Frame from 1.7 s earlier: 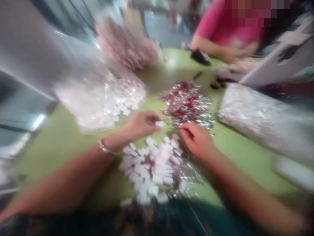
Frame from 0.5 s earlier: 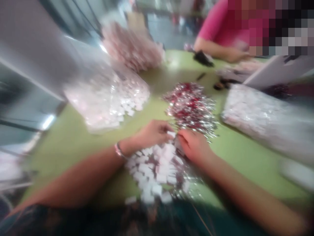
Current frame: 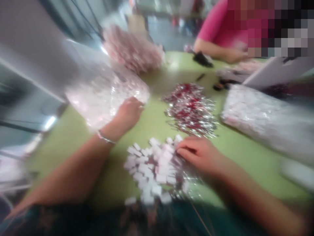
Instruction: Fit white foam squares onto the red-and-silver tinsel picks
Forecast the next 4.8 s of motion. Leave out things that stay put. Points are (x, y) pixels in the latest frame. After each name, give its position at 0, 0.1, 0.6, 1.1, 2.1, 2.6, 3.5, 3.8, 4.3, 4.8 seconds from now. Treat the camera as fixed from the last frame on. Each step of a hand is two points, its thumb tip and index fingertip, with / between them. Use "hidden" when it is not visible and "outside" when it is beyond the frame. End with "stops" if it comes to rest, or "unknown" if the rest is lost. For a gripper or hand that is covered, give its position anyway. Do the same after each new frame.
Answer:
white foam square: hidden hidden (141, 110) (160, 121) (169, 130) (172, 134) hidden hidden hidden hidden
red-and-silver tinsel pick: hidden hidden (186, 128) (186, 129) (179, 135) (176, 138) hidden hidden hidden hidden
white foam square: hidden hidden hidden hidden hidden hidden (141, 117) (148, 118) (167, 128) (169, 130)
red-and-silver tinsel pick: hidden hidden hidden hidden hidden hidden (184, 128) (186, 127) (181, 133) (180, 136)
left hand: (144, 107)/(147, 107) (140, 109)/(143, 110) (139, 112)/(142, 109) (161, 115)/(160, 116) (170, 128)/(170, 126) (173, 132)/(171, 133) (140, 118)/(140, 118) (148, 119)/(149, 117) (168, 127)/(168, 125) (169, 131)/(171, 127)
right hand: (181, 146)/(181, 153) (190, 135)/(189, 142) (187, 129)/(188, 134) (189, 130)/(186, 131) (179, 138)/(183, 146) (178, 137)/(177, 141) (186, 131)/(186, 133) (188, 129)/(187, 131) (184, 137)/(181, 140) (182, 140)/(188, 150)

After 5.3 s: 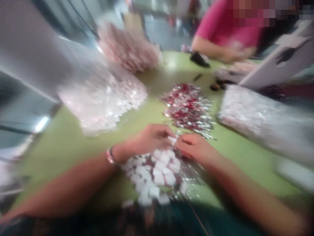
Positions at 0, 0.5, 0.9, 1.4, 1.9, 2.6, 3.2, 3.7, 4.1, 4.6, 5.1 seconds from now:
white foam square: (172, 140) (167, 152) hidden hidden hidden hidden hidden hidden hidden hidden hidden
red-and-silver tinsel pick: (178, 144) (176, 156) hidden hidden hidden hidden hidden hidden hidden hidden hidden
white foam square: hidden hidden hidden (139, 109) (158, 119) (168, 129) (169, 132) (171, 142) (170, 135) (165, 150) hidden
red-and-silver tinsel pick: hidden hidden hidden (174, 132) (184, 134) (177, 131) (177, 136) (178, 145) (177, 138) (173, 155) hidden
left hand: (173, 142)/(173, 139) (146, 107)/(149, 104) (135, 110)/(139, 109) (138, 110)/(140, 108) (160, 122)/(161, 116) (170, 133)/(170, 127) (171, 137)/(172, 131) (172, 145)/(176, 144) (169, 137)/(173, 134) (151, 108)/(151, 104) (139, 109)/(143, 110)
right hand: (174, 143)/(183, 153) (171, 157)/(176, 165) (184, 132)/(182, 134) (175, 135)/(175, 137) (191, 135)/(188, 138) (180, 132)/(178, 134) (177, 135)/(185, 146) (175, 143)/(180, 150) (178, 138)/(182, 147) (171, 156)/(176, 166) (177, 132)/(177, 134)

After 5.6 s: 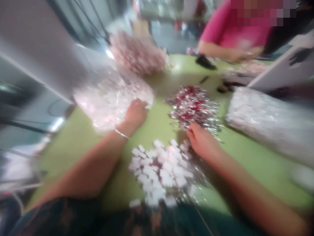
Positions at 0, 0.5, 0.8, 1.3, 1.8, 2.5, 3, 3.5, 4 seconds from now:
white foam square: (148, 107) (145, 109) (167, 120) (175, 130) (178, 137) hidden hidden hidden hidden
red-and-silver tinsel pick: (188, 129) (186, 133) (186, 133) (183, 134) (182, 140) hidden hidden hidden hidden
white foam square: hidden hidden hidden hidden hidden hidden (141, 109) (153, 108) (167, 121)
red-and-silver tinsel pick: hidden hidden hidden hidden hidden hidden hidden (202, 124) (199, 135)
left hand: (146, 109)/(148, 106) (146, 110)/(148, 107) (167, 122)/(168, 116) (177, 132)/(175, 127) (180, 139)/(178, 137) (136, 109)/(139, 110) (141, 110)/(142, 109) (153, 110)/(156, 106) (168, 124)/(167, 119)
right hand: (190, 132)/(189, 135) (188, 134)/(186, 140) (189, 134)/(186, 136) (189, 135)/(184, 137) (184, 139)/(184, 145) (202, 134)/(200, 140) (201, 134)/(201, 139) (204, 124)/(204, 124) (203, 140)/(202, 143)

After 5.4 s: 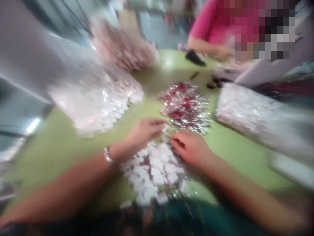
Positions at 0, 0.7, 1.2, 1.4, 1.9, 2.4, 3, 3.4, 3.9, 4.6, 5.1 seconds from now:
white foam square: (165, 128) (169, 133) (168, 137) (167, 139) (168, 137) hidden hidden hidden hidden hidden hidden
red-and-silver tinsel pick: (171, 136) (175, 135) (173, 142) (172, 144) (175, 141) hidden hidden hidden hidden hidden hidden
white foam square: hidden hidden hidden hidden hidden hidden (156, 123) (160, 126) (164, 128) (165, 129) (167, 132)
red-and-silver tinsel pick: hidden hidden hidden hidden hidden hidden (181, 122) (191, 114) (171, 134) (171, 136) (173, 138)
left hand: (166, 127)/(167, 124) (171, 134)/(171, 132) (172, 137)/(170, 136) (172, 138)/(170, 138) (166, 132)/(164, 128) (124, 114)/(122, 117) (157, 122)/(159, 120) (159, 126)/(162, 122) (165, 128)/(166, 126) (166, 129)/(166, 126) (168, 132)/(166, 130)
right hand: (174, 140)/(172, 143) (178, 135)/(177, 139) (175, 139)/(176, 146) (173, 140)/(177, 148) (174, 140)/(178, 149) (185, 131)/(184, 132) (182, 124)/(181, 126) (191, 117)/(190, 119) (174, 136)/(172, 139) (173, 137)/(181, 147) (174, 139)/(179, 148)

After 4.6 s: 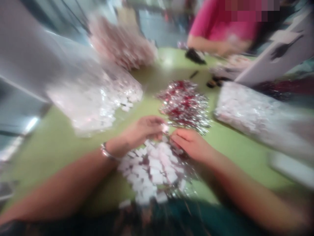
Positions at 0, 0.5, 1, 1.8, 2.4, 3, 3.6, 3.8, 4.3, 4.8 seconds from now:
white foam square: hidden hidden hidden (140, 108) (163, 129) (165, 131) (165, 132) (168, 131) (168, 125) (167, 127)
red-and-silver tinsel pick: hidden hidden hidden (177, 128) (176, 132) (175, 134) (172, 136) (175, 133) (173, 127) (173, 129)
left hand: (166, 128)/(165, 125) (168, 132)/(166, 129) (159, 122)/(160, 116) (143, 112)/(142, 107) (166, 133)/(166, 128) (167, 135)/(168, 130) (167, 134)/(168, 131) (170, 133)/(171, 129) (169, 128)/(172, 125) (170, 131)/(170, 127)
right hand: (173, 136)/(180, 147) (174, 139)/(178, 147) (171, 142)/(178, 152) (180, 129)/(178, 130) (181, 133)/(176, 135) (181, 135)/(178, 139) (175, 139)/(174, 144) (175, 132)/(175, 137) (174, 127)/(174, 132) (174, 127)/(173, 133)

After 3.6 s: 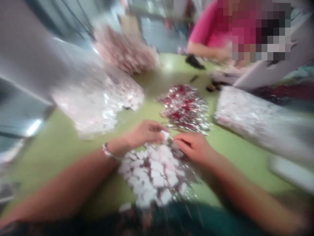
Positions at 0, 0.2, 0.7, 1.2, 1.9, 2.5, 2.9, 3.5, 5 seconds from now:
white foam square: (165, 135) (168, 134) (168, 128) (167, 130) hidden hidden hidden hidden hidden
red-and-silver tinsel pick: (173, 139) (175, 136) (174, 130) (173, 132) hidden hidden hidden hidden hidden
white foam square: hidden hidden hidden hidden hidden (135, 109) (139, 110) (162, 126) (164, 134)
red-and-silver tinsel pick: hidden hidden hidden hidden hidden (178, 121) (178, 121) (170, 132) (172, 135)
left hand: (167, 137)/(168, 134) (170, 136)/(171, 132) (169, 131)/(172, 128) (170, 134)/(170, 130) (135, 110)/(135, 108) (134, 112)/(138, 107) (140, 112)/(142, 107) (162, 128)/(165, 124) (166, 129)/(162, 130)
right hand: (176, 141)/(174, 146) (176, 135)/(175, 139) (174, 130)/(174, 135) (174, 130)/(174, 136) (178, 135)/(179, 141) (180, 123)/(180, 124) (179, 124)/(179, 125) (174, 134)/(172, 135) (176, 135)/(176, 140)

